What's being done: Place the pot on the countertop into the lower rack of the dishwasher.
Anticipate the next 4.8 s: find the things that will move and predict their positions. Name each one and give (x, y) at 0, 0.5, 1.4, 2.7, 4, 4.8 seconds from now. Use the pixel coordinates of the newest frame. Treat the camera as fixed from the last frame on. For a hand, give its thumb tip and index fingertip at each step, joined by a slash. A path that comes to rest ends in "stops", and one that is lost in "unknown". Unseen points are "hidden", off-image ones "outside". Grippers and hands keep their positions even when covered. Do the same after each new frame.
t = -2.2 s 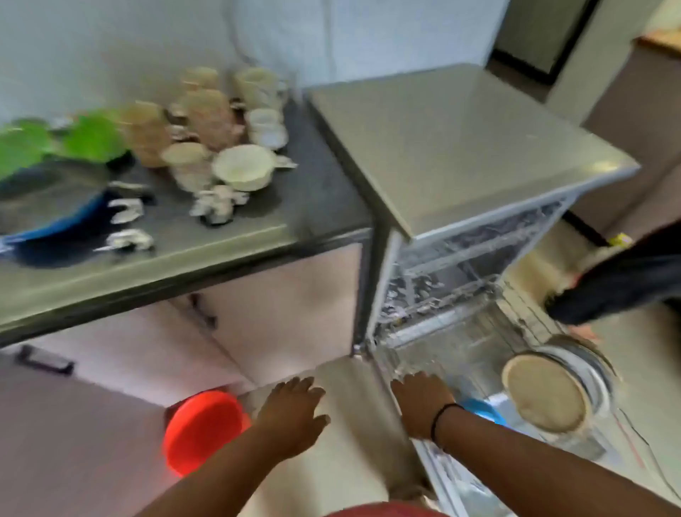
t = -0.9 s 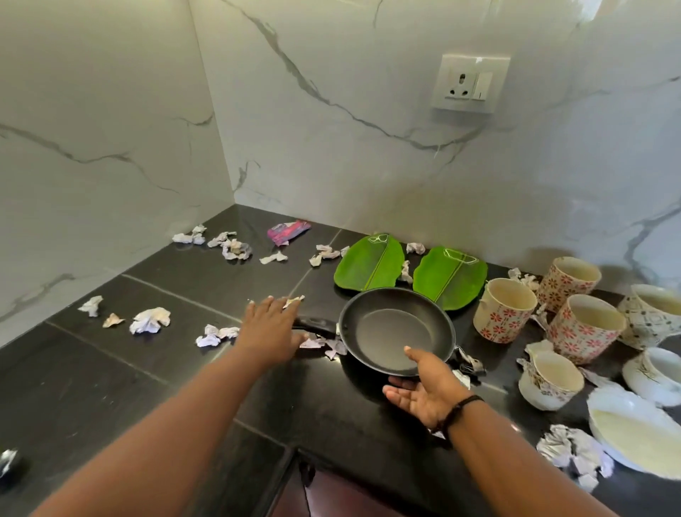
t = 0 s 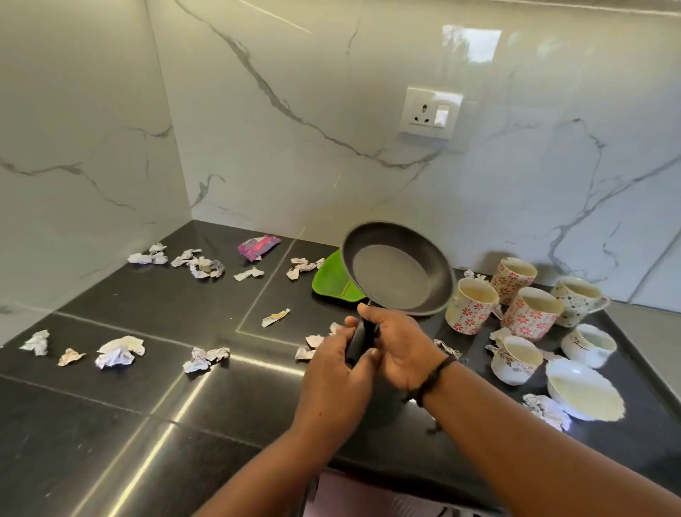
blue frying pan: (397, 270) (486, 342) outside outside outside outside
left hand: (378, 346)/(380, 335) (389, 279)/(423, 303) outside outside outside outside
right hand: (353, 307)/(346, 316) (570, 445)/(560, 436) unknown

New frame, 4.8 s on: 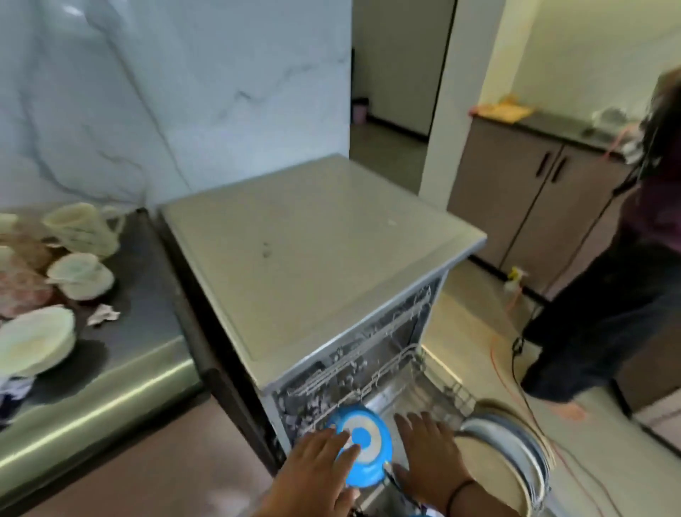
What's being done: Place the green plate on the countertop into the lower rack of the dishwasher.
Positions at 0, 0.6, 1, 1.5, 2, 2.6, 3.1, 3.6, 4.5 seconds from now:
green leaf-shaped plate: hidden outside outside outside outside outside outside (226, 373) (446, 424)
left hand: (352, 515)/(358, 461) outside outside outside outside outside outside (143, 351)/(156, 331) (424, 397)/(423, 386)
right hand: (396, 501)/(402, 439) outside/(15, 482) outside outside outside outside outside (268, 391)/(268, 395) (478, 443)/(477, 453)

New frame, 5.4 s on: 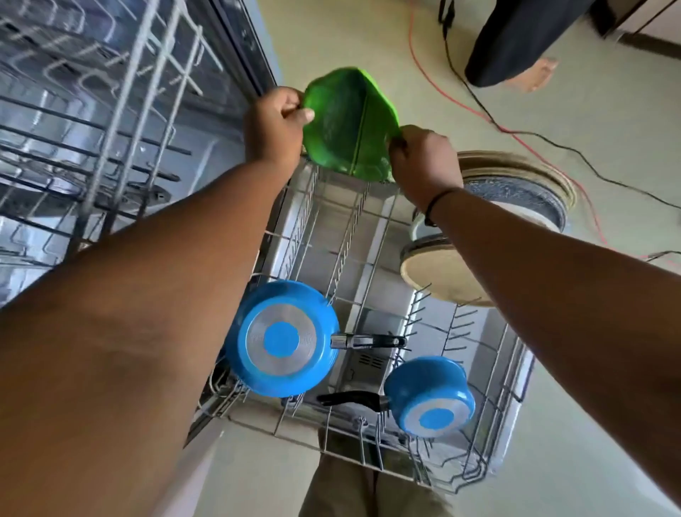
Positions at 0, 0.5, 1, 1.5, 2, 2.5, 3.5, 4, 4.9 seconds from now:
green leaf-shaped plate: (350, 125) (336, 155) (348, 154) stops
left hand: (309, 118)/(300, 110) (304, 134)/(292, 130) (327, 204)/(301, 171) outside/(256, 508) outside unknown
right hand: (396, 141)/(399, 153) (376, 169)/(374, 178) (397, 185)/(394, 171) (362, 487)/(351, 403) outside unknown

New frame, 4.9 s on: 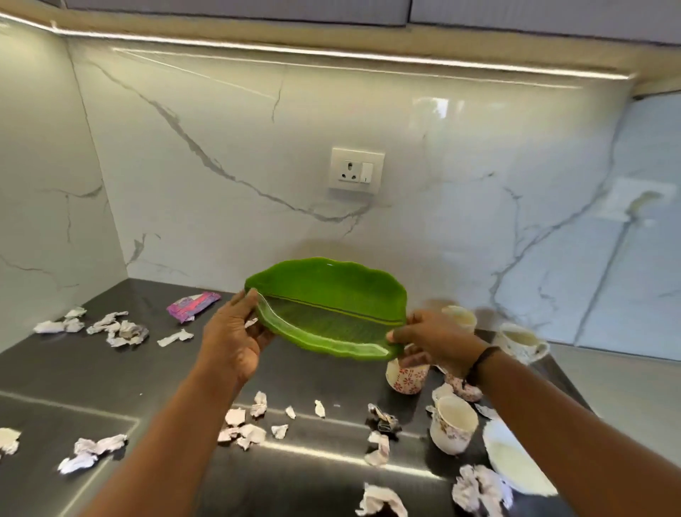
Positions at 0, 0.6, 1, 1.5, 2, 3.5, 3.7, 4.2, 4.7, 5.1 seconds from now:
green leaf-shaped plate: (328, 308) outside outside outside outside outside outside outside stops
left hand: (259, 293)/(259, 289) (548, 446)/(556, 442) outside outside outside outside outside outside outside unknown
right hand: (390, 341)/(394, 335) outside outside outside outside outside outside outside outside unknown

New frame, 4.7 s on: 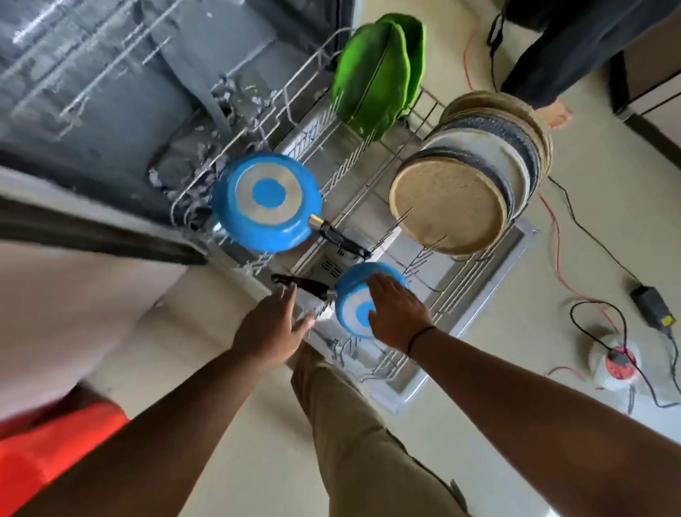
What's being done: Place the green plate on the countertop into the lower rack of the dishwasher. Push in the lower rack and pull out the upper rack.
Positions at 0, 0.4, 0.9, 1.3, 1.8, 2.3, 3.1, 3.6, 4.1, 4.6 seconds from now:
lower dishwasher rack: (356, 203) (356, 203) (356, 203) (356, 203) (356, 203) (309, 159) (218, 71) (229, 59) stops
upper dishwasher rack: (75, 59) (75, 59) (75, 59) (75, 59) (75, 59) (75, 59) (75, 59) (75, 59) outside outside
left hand: (313, 311)/(291, 279) (309, 496)/(269, 462) (428, 433)/(393, 429) (496, 327)/(489, 336) (408, 347)/(406, 348) (351, 287)/(344, 285) (236, 163)/(232, 156) (265, 95)/(207, 28) outside (400, 131)/(377, 155)
right hand: (372, 307)/(370, 273) (429, 386)/(429, 337) (530, 323)/(532, 290) (559, 235)/(550, 246) (526, 196)/(500, 217) (459, 154)/(442, 165) (323, 39)/(315, 53) outside outside (436, 61)/(444, 89)

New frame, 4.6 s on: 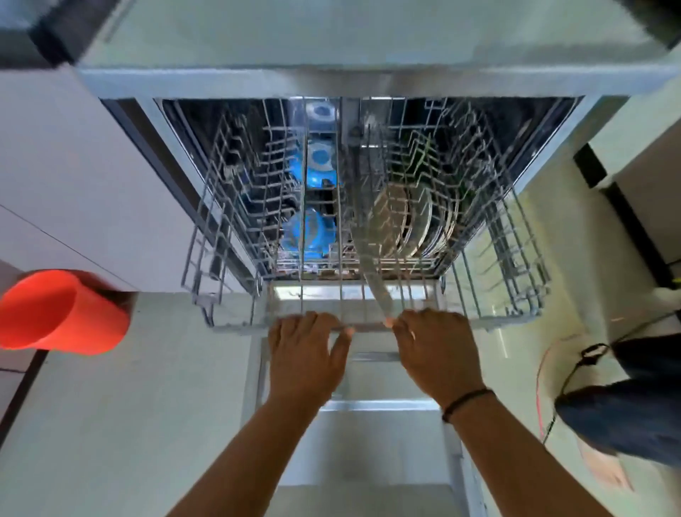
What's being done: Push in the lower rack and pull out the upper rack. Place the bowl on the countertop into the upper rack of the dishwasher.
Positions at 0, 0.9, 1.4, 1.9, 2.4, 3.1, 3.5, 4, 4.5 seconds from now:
upper dishwasher rack: (364, 219) (371, 275) (364, 271) stops
left hand: (347, 331)/(339, 333) (346, 484)/(339, 408) (223, 453)/(242, 388) outside outside outside outside outside outside
right hand: (396, 319)/(406, 336) (425, 445)/(417, 401) (334, 430)/(367, 390) outside outside outside outside outside unknown

